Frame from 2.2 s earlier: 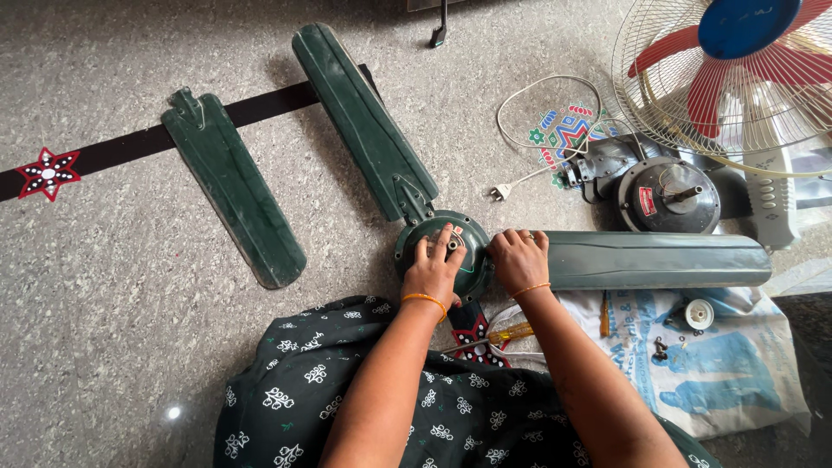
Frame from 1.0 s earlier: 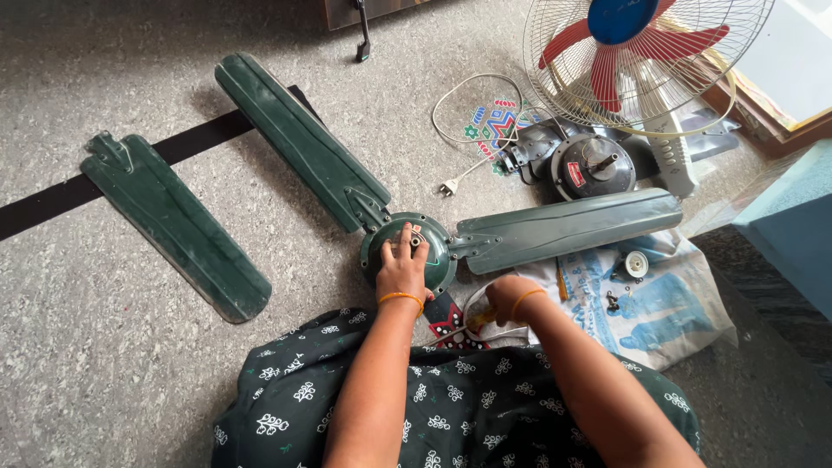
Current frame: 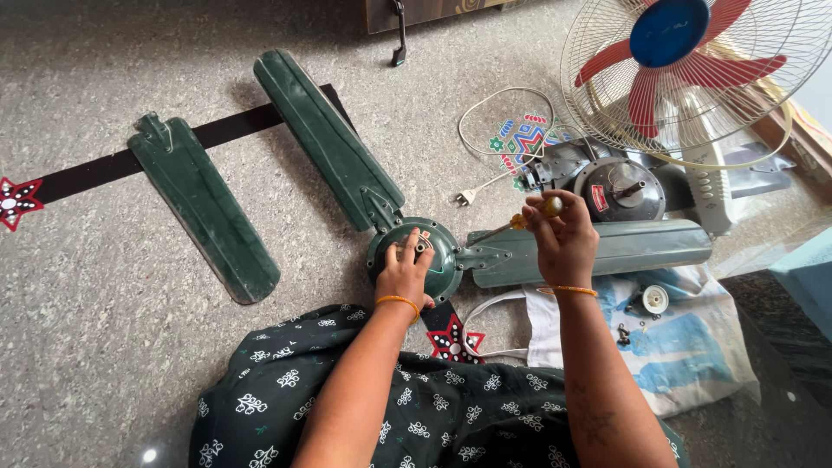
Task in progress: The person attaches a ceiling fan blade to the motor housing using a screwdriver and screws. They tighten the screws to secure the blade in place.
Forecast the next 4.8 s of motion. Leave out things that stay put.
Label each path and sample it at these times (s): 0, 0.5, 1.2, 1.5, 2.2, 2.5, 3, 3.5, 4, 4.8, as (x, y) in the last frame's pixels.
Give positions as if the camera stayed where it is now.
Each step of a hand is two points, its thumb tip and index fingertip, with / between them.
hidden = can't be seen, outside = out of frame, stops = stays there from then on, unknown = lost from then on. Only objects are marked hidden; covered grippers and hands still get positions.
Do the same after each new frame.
yellow-handled screwdriver: (517, 221) (507, 222) (488, 219) (492, 216) (486, 219) stops
right hand: (531, 209)/(545, 196) (520, 208)/(535, 196) (500, 209)/(501, 179) (494, 207)/(512, 185) (496, 213)/(498, 182) (486, 208)/(503, 183) (488, 209)/(504, 183) (492, 206)/(508, 183) (490, 206)/(504, 182) (498, 214)/(498, 181)

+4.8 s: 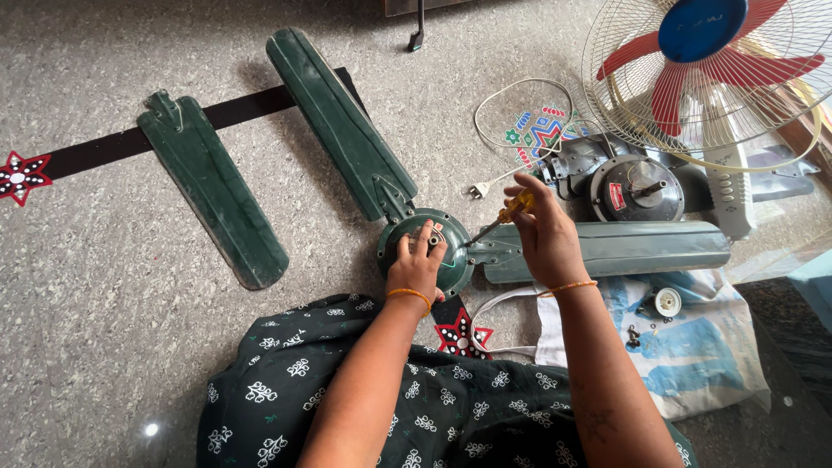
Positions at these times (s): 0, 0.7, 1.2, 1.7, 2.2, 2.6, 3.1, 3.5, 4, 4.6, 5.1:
right hand: (517, 212)/(518, 179) (498, 207)/(533, 191) (518, 209)/(519, 180) (517, 208)/(517, 184) (504, 204)/(528, 178) (510, 207)/(520, 172) (508, 211)/(515, 174) (505, 207)/(528, 186) (513, 209)/(514, 177) (522, 206)/(526, 173) (508, 205)/(527, 182)

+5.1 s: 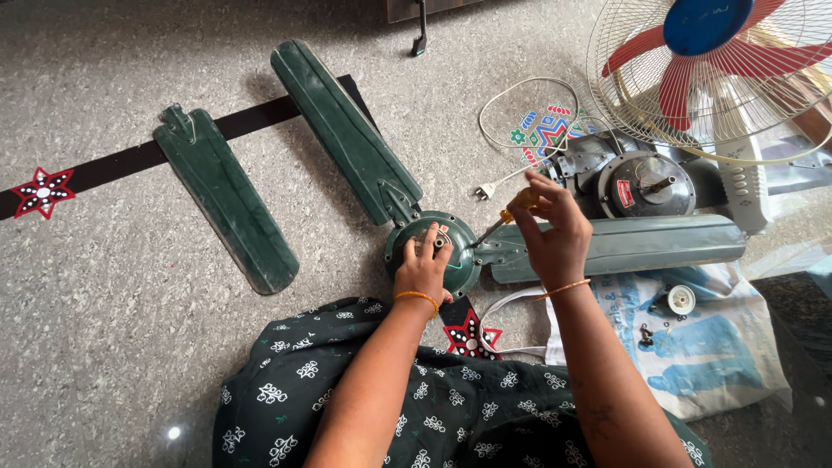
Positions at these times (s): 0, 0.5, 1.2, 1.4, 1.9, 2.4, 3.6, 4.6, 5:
right hand: (512, 203)/(531, 180) (505, 209)/(524, 184) (513, 205)/(518, 180) (522, 198)/(540, 181) (531, 202)/(541, 177) (535, 201)/(543, 177) (518, 201)/(526, 175) (507, 205)/(528, 172) (514, 203)/(516, 172)

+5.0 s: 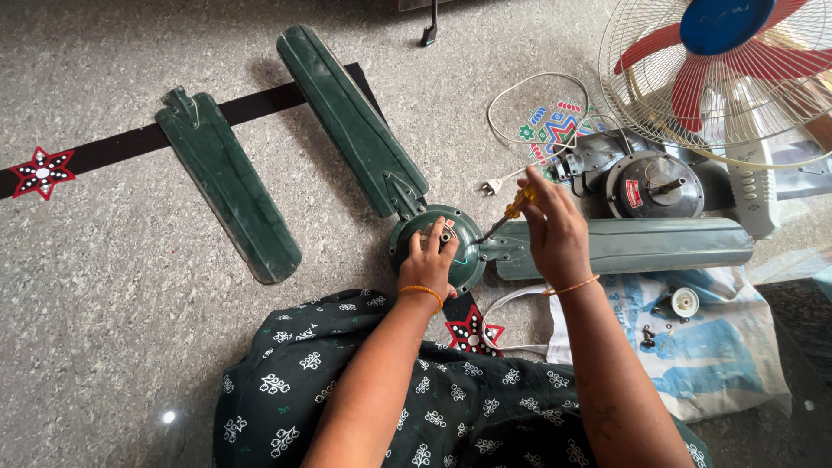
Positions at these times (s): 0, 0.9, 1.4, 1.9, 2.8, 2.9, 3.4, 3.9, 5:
yellow-handled screwdriver: (511, 211) (518, 215) (535, 203) (554, 214) (532, 215) (531, 214) (529, 215) (515, 216) (522, 214)
right hand: (526, 200)/(529, 169) (517, 202)/(545, 196) (543, 195)/(564, 192) (581, 189)/(593, 185) (541, 199)/(565, 188) (540, 199)/(565, 188) (533, 201)/(557, 188) (517, 217)/(523, 186) (516, 205)/(544, 178)

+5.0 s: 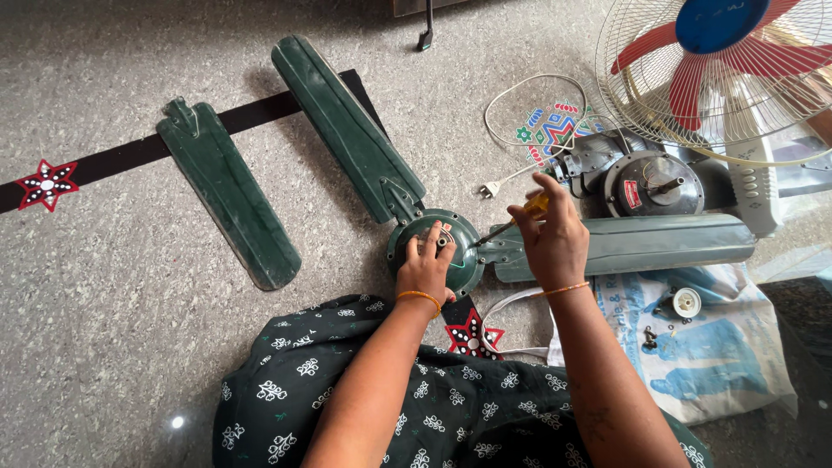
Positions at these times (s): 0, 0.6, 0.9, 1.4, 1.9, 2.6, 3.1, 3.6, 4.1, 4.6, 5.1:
right hand: (511, 208)/(539, 180) (516, 207)/(543, 188) (527, 209)/(539, 181) (525, 212)/(535, 190) (525, 216)/(533, 189) (516, 214)/(524, 187) (514, 212)/(527, 187) (515, 211)/(527, 187) (517, 209)/(534, 186) (520, 206)/(554, 183) (532, 209)/(545, 174)

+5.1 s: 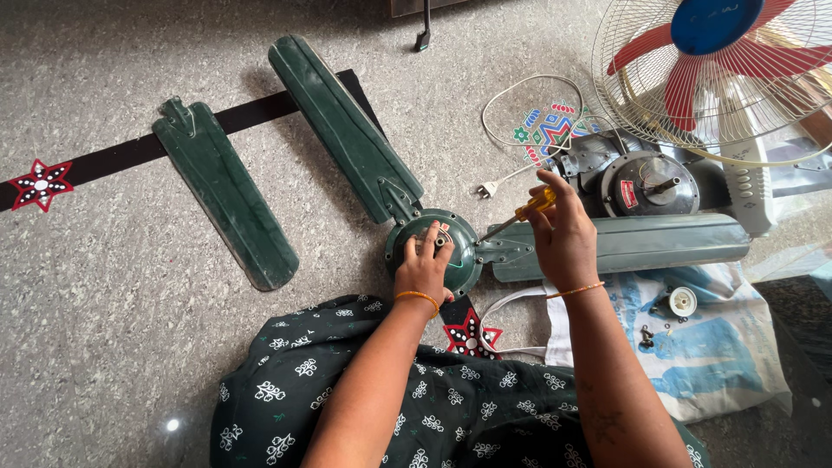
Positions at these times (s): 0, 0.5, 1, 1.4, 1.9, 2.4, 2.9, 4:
yellow-handled screwdriver: (521, 214) (516, 215) (516, 216) (513, 216) (513, 215) (507, 214) (625, 217) (596, 268)
right hand: (530, 209)/(542, 174) (524, 213)/(531, 179) (524, 213)/(532, 182) (519, 210)/(529, 183) (516, 210)/(528, 185) (504, 212)/(515, 183) (649, 201)/(654, 198) (658, 238)/(648, 245)

